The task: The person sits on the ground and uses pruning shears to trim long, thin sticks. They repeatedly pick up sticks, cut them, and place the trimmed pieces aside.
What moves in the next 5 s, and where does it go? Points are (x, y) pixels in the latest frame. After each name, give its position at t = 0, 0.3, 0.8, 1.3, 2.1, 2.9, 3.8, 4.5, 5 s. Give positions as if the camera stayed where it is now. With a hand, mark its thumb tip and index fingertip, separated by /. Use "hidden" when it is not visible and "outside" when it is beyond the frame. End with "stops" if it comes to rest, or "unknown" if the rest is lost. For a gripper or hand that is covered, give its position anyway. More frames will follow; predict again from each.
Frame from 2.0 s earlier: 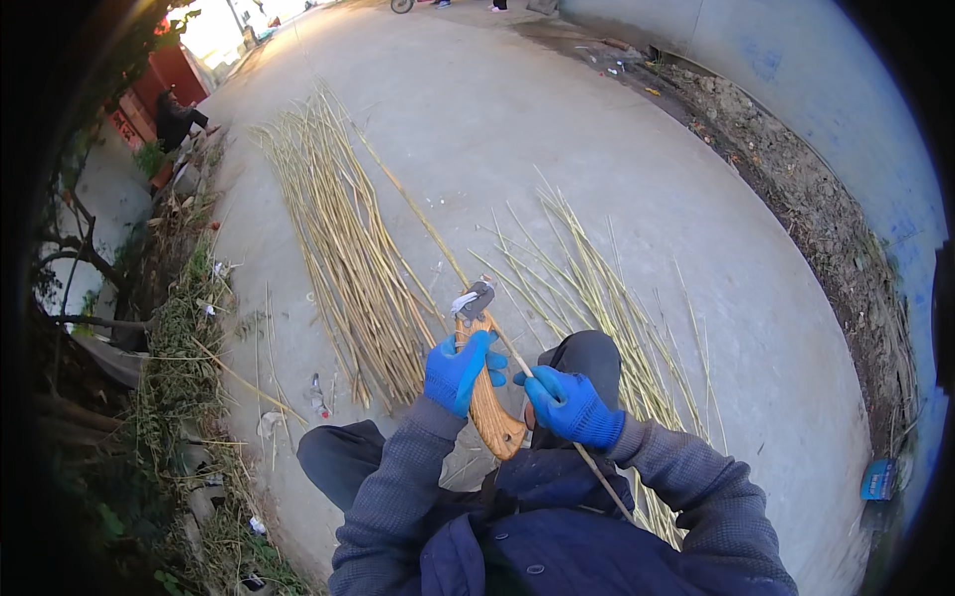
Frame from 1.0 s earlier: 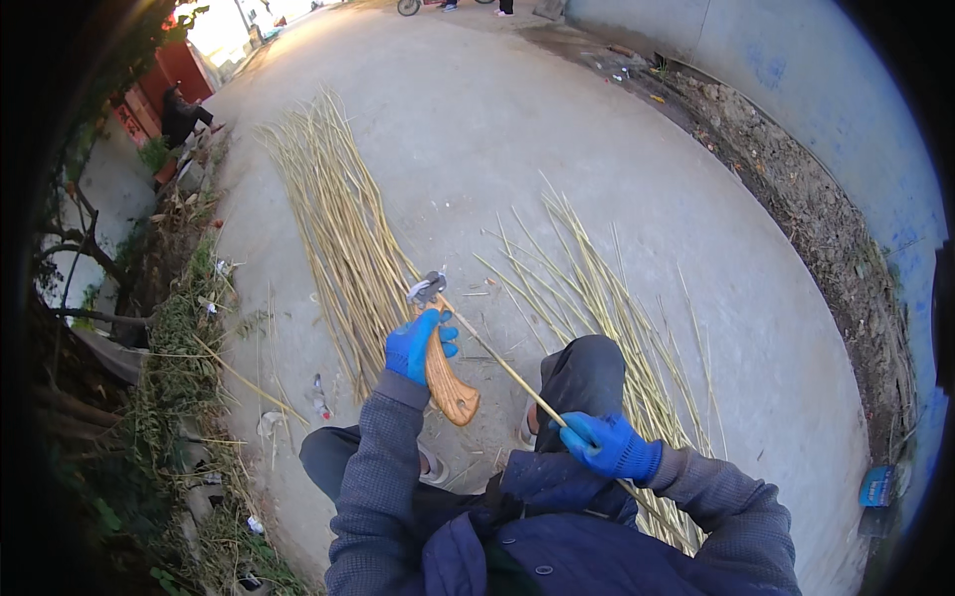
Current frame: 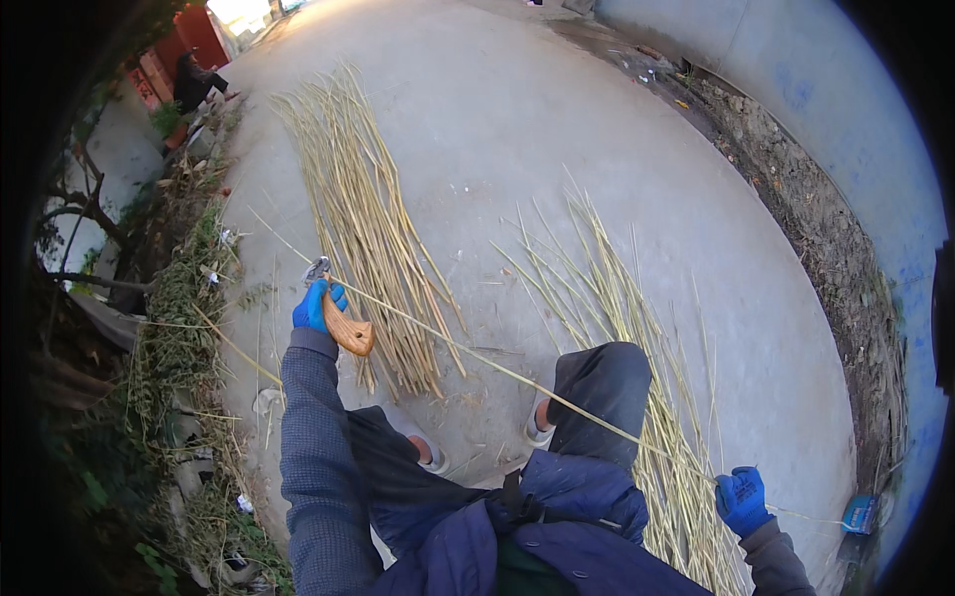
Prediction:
wooden-handled cutting tool: (334, 311) (245, 316) (287, 333) (336, 335) (352, 351) (356, 359) (356, 382) (425, 514) (418, 498)
long thin stick: (500, 368) (529, 367) (696, 322) hidden hidden hidden hidden hidden hidden
long thin stick: hidden hidden hidden hidden (375, 213) (391, 196) (441, 214) (383, 227) (368, 237)
left hand: (320, 280)/(326, 278) (231, 295)/(234, 292) (278, 306)/(286, 298) (326, 298)/(333, 291) (349, 337)/(365, 340) (348, 328)/(362, 330) (345, 347)/(355, 348) (440, 516)/(447, 502) (432, 504)/(434, 485)
right hand: (722, 491)/(720, 486) (813, 496)/(810, 494) (779, 494)/(778, 496) (762, 543)/(766, 540) (453, 347)/(464, 339) (464, 308)/(454, 304) (583, 398)/(561, 406) (393, 329)/(389, 325) (368, 356)/(362, 347)

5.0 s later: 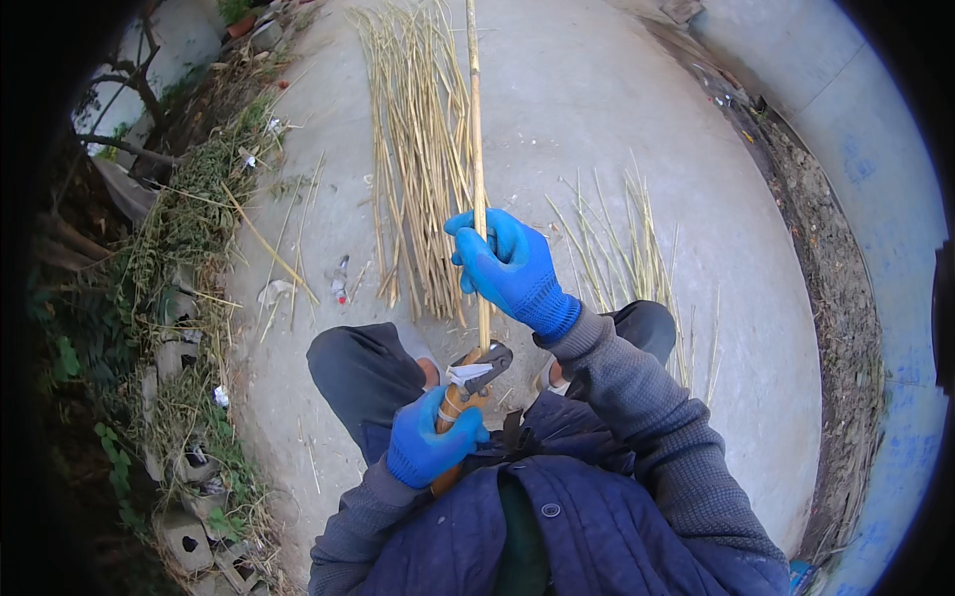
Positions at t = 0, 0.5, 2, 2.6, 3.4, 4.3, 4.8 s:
wooden-handled cutting tool: (455, 408) (460, 418) (501, 189) (639, 308) (679, 289) (638, 307) (509, 201)
long thin stick: (477, 134) (498, 141) (488, 37) (616, 56) (673, 80) (666, 200) (604, 256)
left hand: (471, 416)/(474, 398) (482, 433)/(478, 413) (523, 150)/(522, 150) (666, 287)/(661, 289) (703, 248)/(692, 251) (664, 271)/(655, 275) (522, 159)/(523, 165)
right hand: (463, 237)/(453, 229) (496, 270)/(466, 257) (550, 197)/(548, 175) (668, 315)/(673, 299) (705, 378)/(697, 360) (685, 390)/(687, 374) (681, 510)/(686, 499)

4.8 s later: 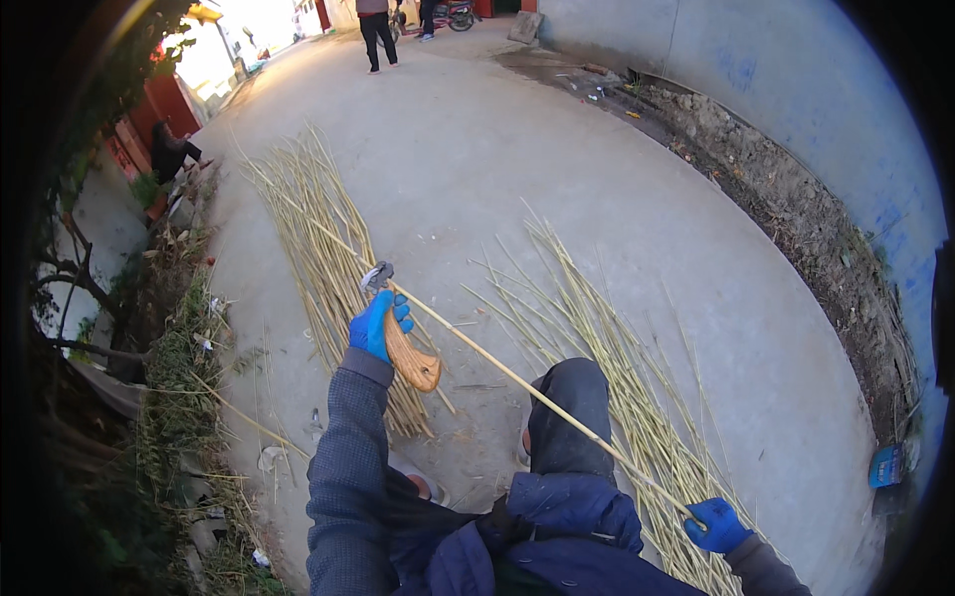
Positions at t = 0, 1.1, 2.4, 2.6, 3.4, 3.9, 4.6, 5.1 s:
wooden-handled cutting tool: (394, 331) (552, 446) (340, 391) (324, 392) (319, 399) (323, 399) (332, 398) (347, 398)
long thin stick: (477, 350) (525, 339) hidden hidden hidden hidden hidden hidden
long thin stick: hidden hidden hidden hidden (328, 279) (329, 274) (555, 164) (620, 204)
left hand: (386, 292)/(395, 292) (564, 413)/(570, 415) (329, 359)/(339, 353) (308, 361)/(320, 358) (315, 390)/(333, 394) (319, 389)/(335, 388) (318, 368)/(331, 368) (330, 367)/(338, 368)
right hand: (689, 521)/(689, 510) (613, 453)/(610, 440) (703, 511)/(708, 509) (687, 474)/(690, 470) (446, 400)/(457, 392) (435, 375)/(438, 376) (835, 325)/(843, 317) (836, 450)/(839, 452)

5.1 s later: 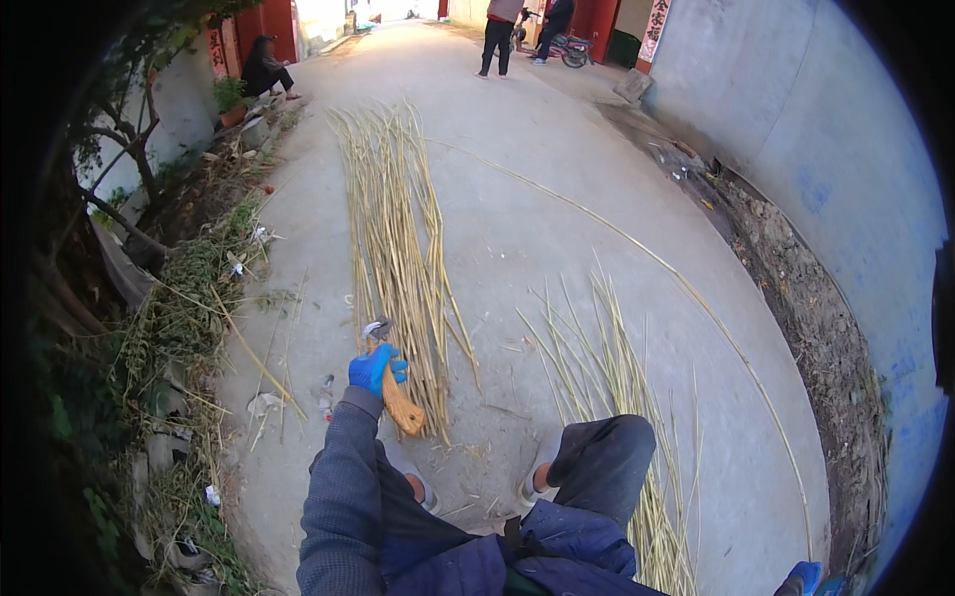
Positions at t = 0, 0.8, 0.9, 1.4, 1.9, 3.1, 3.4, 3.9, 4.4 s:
wooden-handled cutting tool: (389, 380) (390, 376) (393, 375) (399, 373) (395, 389) (430, 567) (428, 570) (425, 572) (434, 580)
long thin stick: (694, 291) (715, 302) (703, 310) (676, 364) (691, 352) (441, 372) (441, 377) (436, 383) (449, 386)
left hand: (386, 344)/(391, 348) (389, 340)/(393, 344) (393, 339)/(397, 343) (399, 336)/(403, 342) (401, 351)/(408, 358) (448, 554)/(458, 561) (442, 558)/(454, 564) (439, 556)/(448, 562) (455, 573)/(453, 577)
right hand: (801, 558)/(803, 561) outside outside outside (684, 493)/(673, 505) (450, 431)/(435, 443) (446, 438)/(434, 448) (438, 454)/(430, 465) (449, 399)/(431, 409)

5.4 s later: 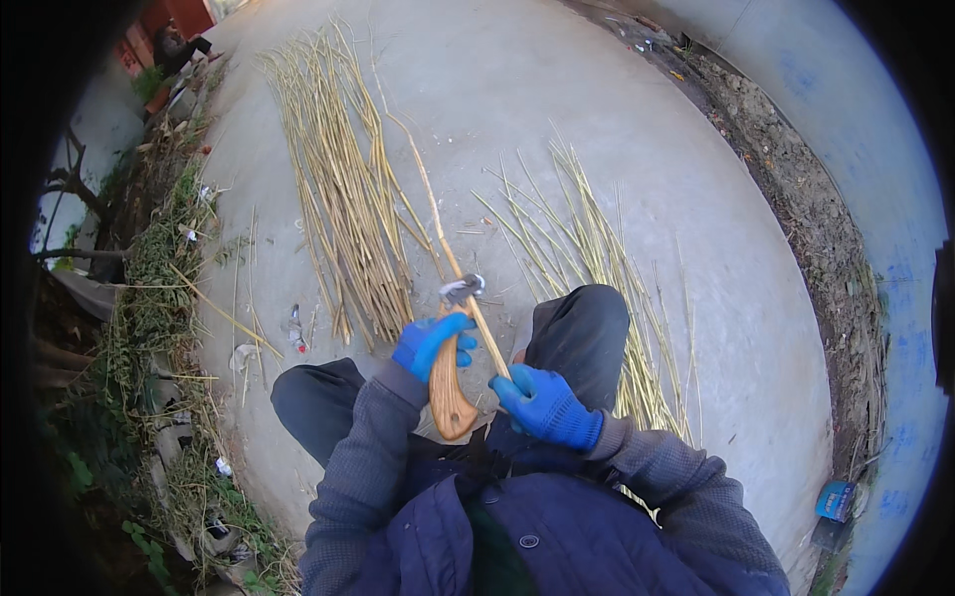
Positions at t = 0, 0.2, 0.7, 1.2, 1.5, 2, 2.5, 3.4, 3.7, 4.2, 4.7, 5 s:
wooden-handled cutting tool: (446, 355) (414, 266) (520, 313) (443, 239) (517, 308) (388, 249) (497, 301) (492, 255) (500, 236) (498, 234) (329, 158) (365, 236)
long thin stick: (440, 231) (441, 242) (527, 235) (503, 238) (525, 235) (453, 269) (528, 260) (538, 273) (553, 292) (571, 311) (670, 413) hidden
left hand: (458, 318)/(465, 318) (420, 226)/(420, 233) (530, 274)/(528, 274) (447, 197)/(448, 201) (530, 268)/(527, 270) (391, 206)/(397, 210) (507, 261)/(509, 262) (502, 217)/(504, 223) (514, 196)/(513, 203) (515, 190)/(514, 196) (339, 125)/(338, 125) (374, 197)/(381, 198)
right hand: (496, 385)/(501, 390) (574, 458)/(565, 461) (565, 334)/(561, 349) (645, 470)/(633, 462) (576, 324)/(567, 323) (658, 473)/(653, 467) (613, 411)/(613, 404) (632, 471)/(633, 466) (637, 501)/(636, 485) (632, 464)/(636, 463) (666, 524)/(669, 531) (672, 516)/(673, 517)

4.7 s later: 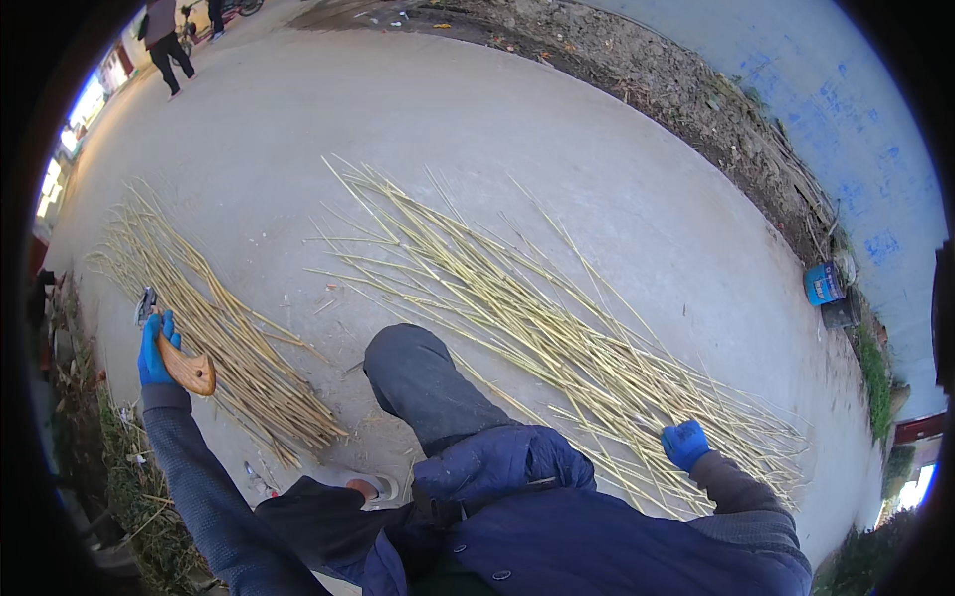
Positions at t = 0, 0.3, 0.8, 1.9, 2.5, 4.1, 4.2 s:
wooden-handled cutting tool: (169, 349) (231, 394) (242, 441) (253, 477) (256, 470) (361, 528) (362, 528)
left hand: (154, 321)/(158, 314) (213, 361)/(222, 353) (222, 415)/(231, 407) (259, 475)/(264, 478) (259, 464)/(261, 461) (371, 525)/(376, 516) (372, 524)/(376, 516)
right hand: (663, 439)/(671, 443) (670, 421)/(672, 420) (489, 295)/(486, 284) (314, 383)/(319, 372) (306, 361)/(311, 354) (298, 427)/(284, 411) (300, 429)/(286, 413)

